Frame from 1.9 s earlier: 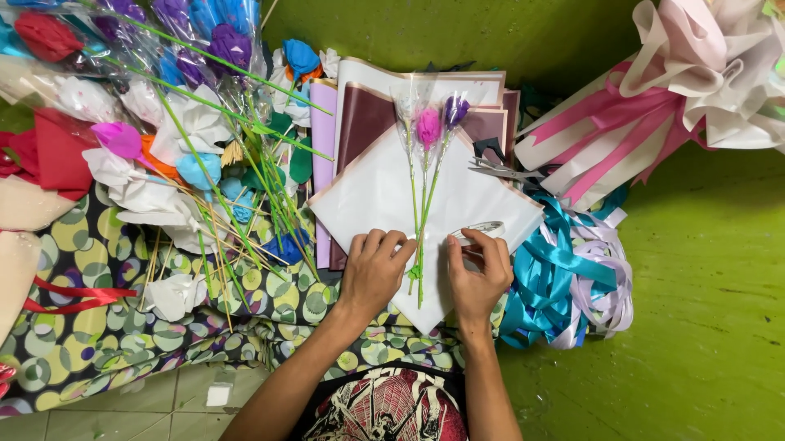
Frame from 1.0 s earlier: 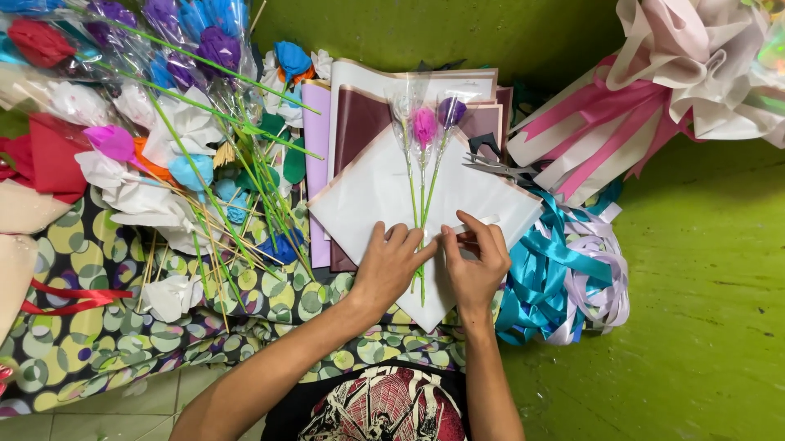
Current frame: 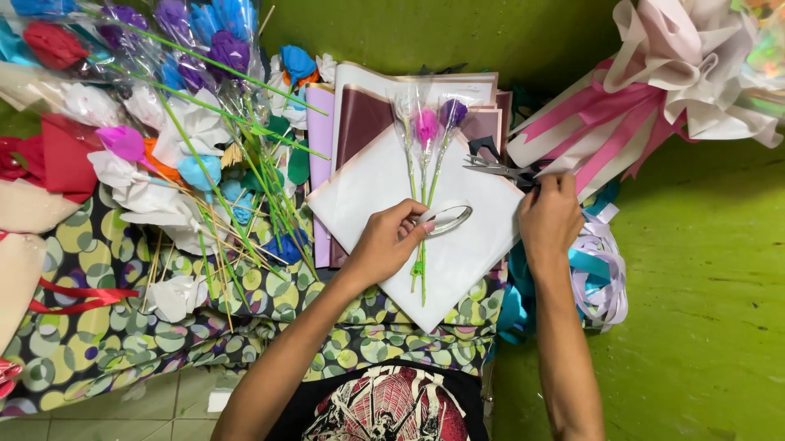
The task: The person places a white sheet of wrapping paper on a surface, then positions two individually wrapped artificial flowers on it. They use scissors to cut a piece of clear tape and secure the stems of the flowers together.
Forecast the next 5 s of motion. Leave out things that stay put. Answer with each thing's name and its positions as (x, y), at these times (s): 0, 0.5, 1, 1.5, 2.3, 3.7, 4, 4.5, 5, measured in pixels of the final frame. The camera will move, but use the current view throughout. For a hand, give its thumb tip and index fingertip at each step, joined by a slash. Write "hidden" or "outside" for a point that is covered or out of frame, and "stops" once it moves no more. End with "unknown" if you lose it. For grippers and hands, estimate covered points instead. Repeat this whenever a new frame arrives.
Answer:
black-handled scissors: (513, 174) (515, 168) (517, 179) (514, 185) (474, 199) (562, 185) (491, 189) (512, 181) (484, 175)
left hand: (427, 229)/(431, 218) (428, 228)/(430, 219) (424, 226)/(427, 218) (416, 218)/(418, 215) (416, 216)/(418, 216) (433, 222)/(437, 218) (434, 234)/(440, 222) (419, 247)/(422, 241) (446, 243)/(445, 202)
right hand: (538, 192)/(541, 185) (529, 197)/(534, 182) (546, 194)/(545, 189) (542, 208)/(547, 195) (512, 213)/(510, 209) (528, 206)/(561, 196) (468, 199)/(460, 195) (494, 184)/(479, 185) (458, 181)/(467, 176)

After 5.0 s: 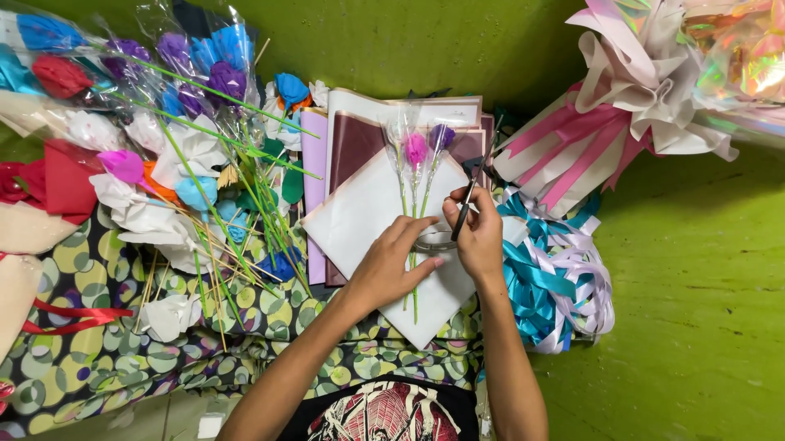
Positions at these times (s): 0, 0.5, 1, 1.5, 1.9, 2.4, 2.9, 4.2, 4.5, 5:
roll of clear tape: (437, 240) (426, 232) (428, 233) (422, 239) (412, 229) (407, 233) (403, 229) (549, 217) stops
black-handled scissors: (471, 194) (482, 283) (450, 284) (457, 279) (483, 256) (498, 230) (518, 221) (509, 221) stops
white wrapping paper sheet: (408, 239) (408, 239) (408, 239) (408, 239) (408, 239) (408, 239) (408, 239) (408, 239) (396, 228) (418, 222)
left hand: (437, 259)/(435, 220) (416, 224)/(417, 231) (418, 224)/(422, 231) (409, 219)/(414, 232) (398, 216)/(403, 227) (389, 216)/(400, 225) (386, 214)/(396, 223) (359, 272)/(333, 270) (368, 286)/(340, 273) (406, 273)/(397, 267)
right hand: (447, 200)/(455, 195) (465, 304)/(482, 310) (451, 314)/(480, 316) (462, 310)/(484, 317) (490, 282)/(507, 274) (508, 257)/(519, 245) (528, 234)/(527, 227) (556, 217)/(583, 198) (409, 263)/(414, 237) (408, 274)/(408, 252)

